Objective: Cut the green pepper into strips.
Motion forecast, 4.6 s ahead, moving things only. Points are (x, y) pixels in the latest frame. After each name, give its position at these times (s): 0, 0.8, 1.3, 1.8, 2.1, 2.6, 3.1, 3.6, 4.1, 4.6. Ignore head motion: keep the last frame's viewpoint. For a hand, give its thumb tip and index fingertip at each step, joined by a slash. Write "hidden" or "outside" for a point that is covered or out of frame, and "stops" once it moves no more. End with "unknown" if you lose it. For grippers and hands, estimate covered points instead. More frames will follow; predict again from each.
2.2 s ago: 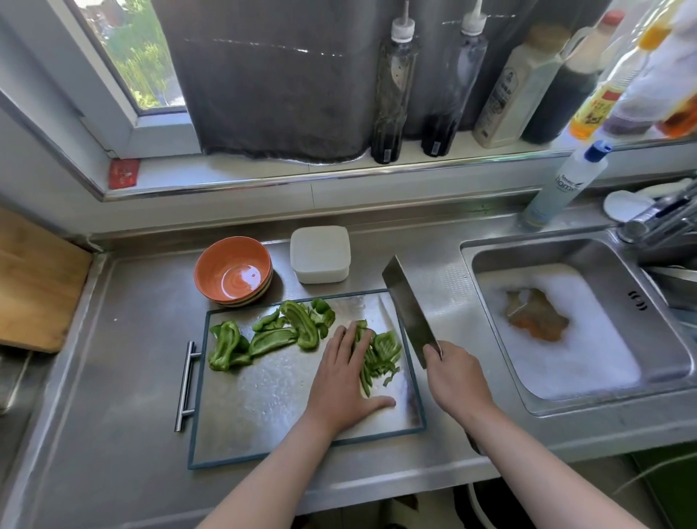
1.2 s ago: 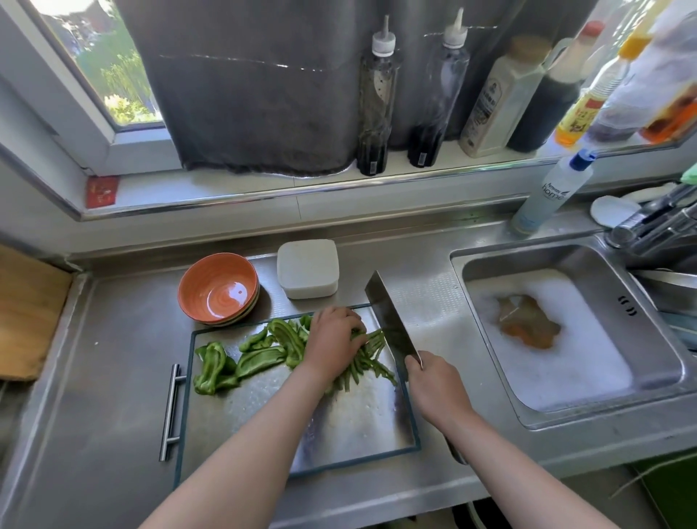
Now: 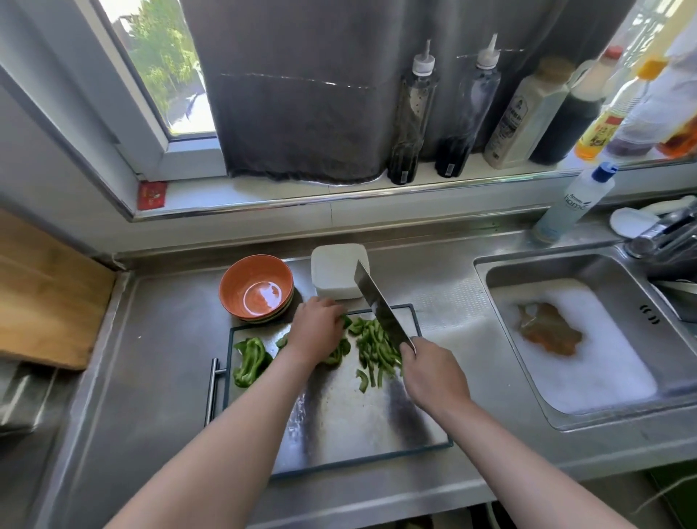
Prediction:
steel cleaver: (387, 314) (364, 311) (352, 314) (391, 304) (375, 304) (330, 374) (344, 400) (341, 404) (337, 402) (335, 412)
small green pepper piece: hidden hidden hidden hidden (341, 351) (316, 419) (325, 418) (296, 413) (319, 427) (329, 416)
left hand: (340, 316)/(347, 307) (318, 364)/(321, 361) (323, 334)/(326, 331) (361, 318)/(359, 315) (346, 325)/(347, 319) (323, 415)/(319, 405) (326, 421)/(329, 406) (308, 406)/(305, 410) (317, 437)/(316, 423) (336, 424)/(333, 423)
right hand: (408, 339)/(405, 361) (388, 337)/(387, 360) (377, 339)/(375, 365) (414, 330)/(415, 352) (401, 330)/(404, 353) (362, 396)/(372, 422) (377, 422)/(386, 450) (372, 422)/(379, 446) (369, 420)/(377, 444) (372, 423)/(374, 433)

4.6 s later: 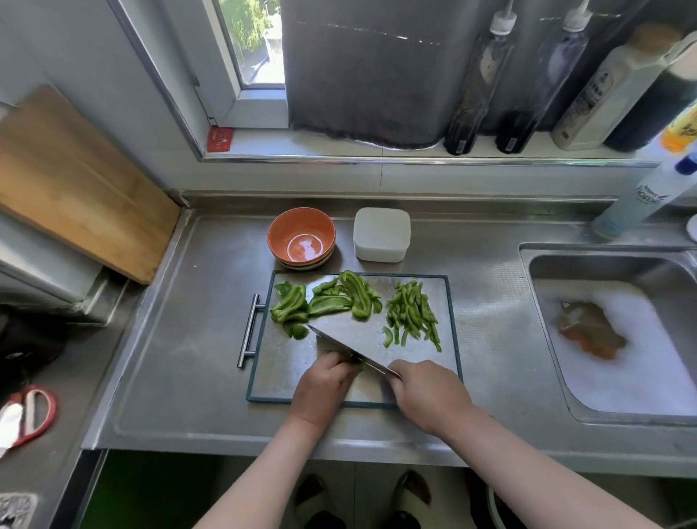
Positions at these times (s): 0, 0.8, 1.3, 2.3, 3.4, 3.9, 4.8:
right hand: (392, 369)/(392, 380) (407, 384)/(398, 389) (404, 387)/(395, 389) (404, 386)/(395, 387) (400, 383)/(391, 383) (394, 373)/(396, 383) (404, 376)/(401, 383)

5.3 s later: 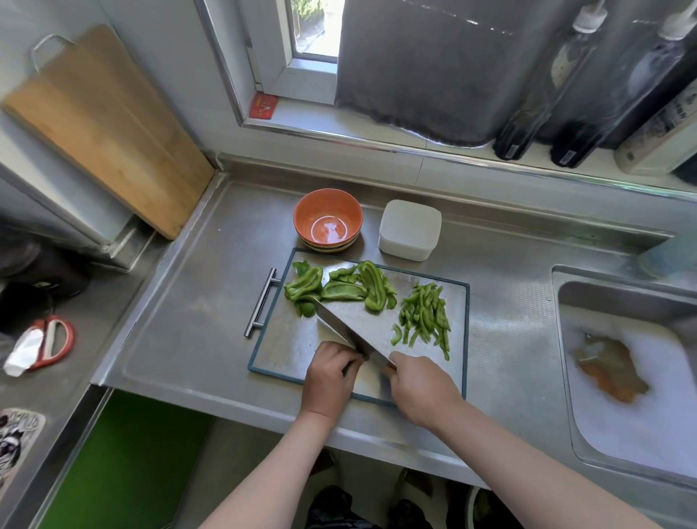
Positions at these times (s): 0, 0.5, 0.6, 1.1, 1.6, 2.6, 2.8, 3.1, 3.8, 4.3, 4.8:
steel cleaver: (358, 339) (363, 352) (363, 351) (363, 350) (376, 342) (420, 330) (426, 339) (431, 344) (362, 312) (364, 326) (350, 344)
small green pepper chunk: (306, 309) (306, 309) (306, 309) (306, 309) (306, 309) (306, 309) (306, 309) (306, 309) (310, 308) (330, 341) (338, 346)
left hand: (358, 363)/(360, 362) (359, 363)/(359, 362) (359, 363)/(358, 361) (359, 362)/(361, 360) (361, 358)/(362, 357) (409, 309)/(406, 291) (416, 322)/(417, 316) (401, 314)/(403, 314) (309, 319)/(309, 302) (324, 347)/(326, 346) (336, 353)/(336, 352)
right hand: (395, 369)/(393, 378) (402, 374)/(402, 386) (402, 375)/(402, 386) (404, 378)/(402, 386) (405, 366)/(408, 382) (473, 333)/(467, 324) (473, 340)/(468, 332) (489, 345)/(481, 336) (394, 338)/(400, 341) (391, 351)/(398, 357) (381, 358)/(375, 354)

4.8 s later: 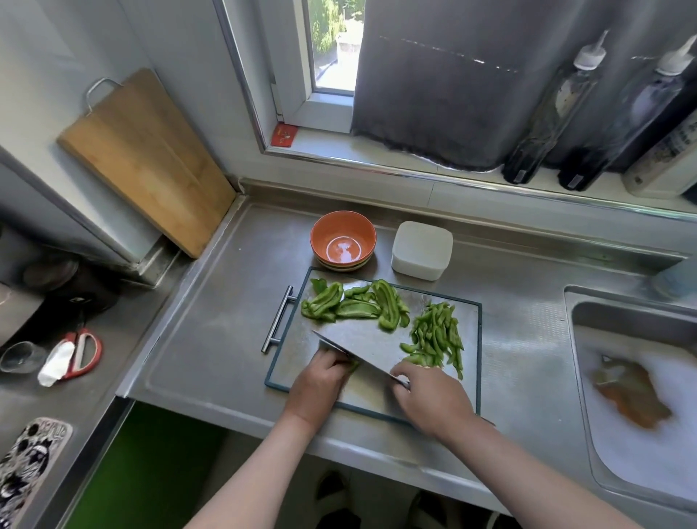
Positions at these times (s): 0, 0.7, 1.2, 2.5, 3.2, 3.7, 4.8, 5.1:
steel cleaver: (365, 361) (355, 365) (352, 361) (356, 360) (354, 362) (329, 342) (327, 341) (341, 349)
right hand: (395, 376)/(389, 371) (394, 384)/(394, 394) (394, 383)/(389, 390) (392, 381)/(390, 395) (392, 381)/(394, 393) (368, 364)/(369, 376) (363, 358)/(365, 370) (374, 365)/(389, 383)

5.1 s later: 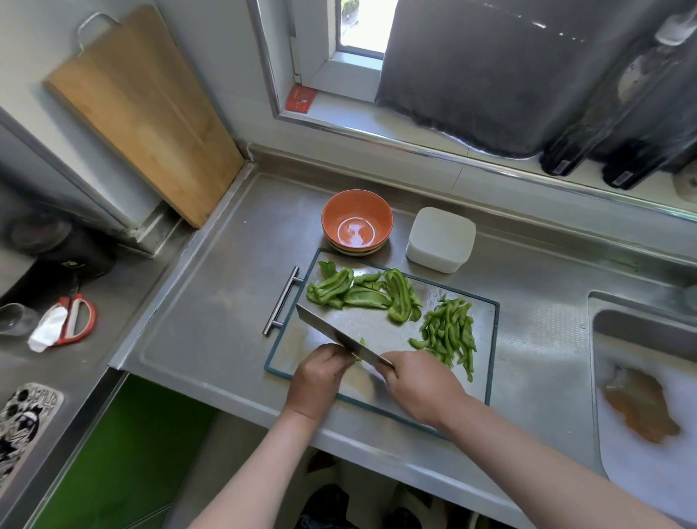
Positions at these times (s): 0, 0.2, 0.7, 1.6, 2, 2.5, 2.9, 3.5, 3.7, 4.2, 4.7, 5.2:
steel cleaver: (348, 342) (361, 353) (336, 331) (354, 349) (354, 349) (337, 331) (373, 322) (416, 339) (421, 360) (433, 386) (431, 376) (451, 338)
left hand: (349, 358)/(352, 358) (348, 361)/(353, 359) (348, 359)/(354, 359) (348, 356)/(351, 357) (349, 357)/(351, 357) (347, 358)/(352, 360) (329, 343)/(333, 330) (348, 323)/(362, 317) (379, 314)/(387, 307) (445, 356)/(446, 348) (361, 322)/(372, 320) (405, 365)/(408, 347)
right hand: (382, 362)/(398, 384) (397, 373)/(409, 397) (368, 355)/(377, 372) (392, 370)/(400, 394) (390, 371)/(398, 394) (370, 356)/(378, 375) (396, 346)/(408, 371) (468, 372)/(457, 361) (495, 405)/(479, 383) (510, 427)/(500, 413) (494, 385)/(481, 377) (472, 370)/(484, 393)

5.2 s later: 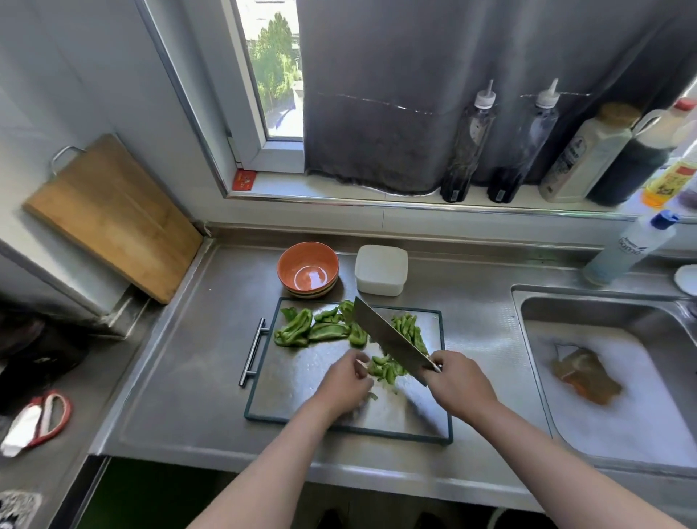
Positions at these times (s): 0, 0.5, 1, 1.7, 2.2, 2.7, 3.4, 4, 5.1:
steel cleaver: (396, 344) (365, 389) (416, 363) (412, 376) (413, 356) (407, 332) (378, 320) (349, 353) (352, 365)
large curved green pepper piece: (353, 323) (353, 323) (353, 323) (353, 323) (353, 323) (353, 323) (351, 352) (340, 377) (344, 395)
left hand: (369, 380)/(369, 364) (308, 381)/(317, 373) (369, 394)/(364, 380) (351, 367)/(353, 362) (421, 424)/(418, 383) (339, 335)/(350, 322) (336, 347)/(342, 342) (335, 387)/(335, 385) (339, 386)/(344, 384)
right hand: (419, 366)/(431, 382) (396, 414)/(406, 424) (442, 393)/(445, 408) (444, 395)/(456, 408) (441, 373)/(457, 390) (432, 352)/(442, 369) (400, 341)/(408, 355) (379, 367)/(384, 377) (385, 379)/(383, 388)

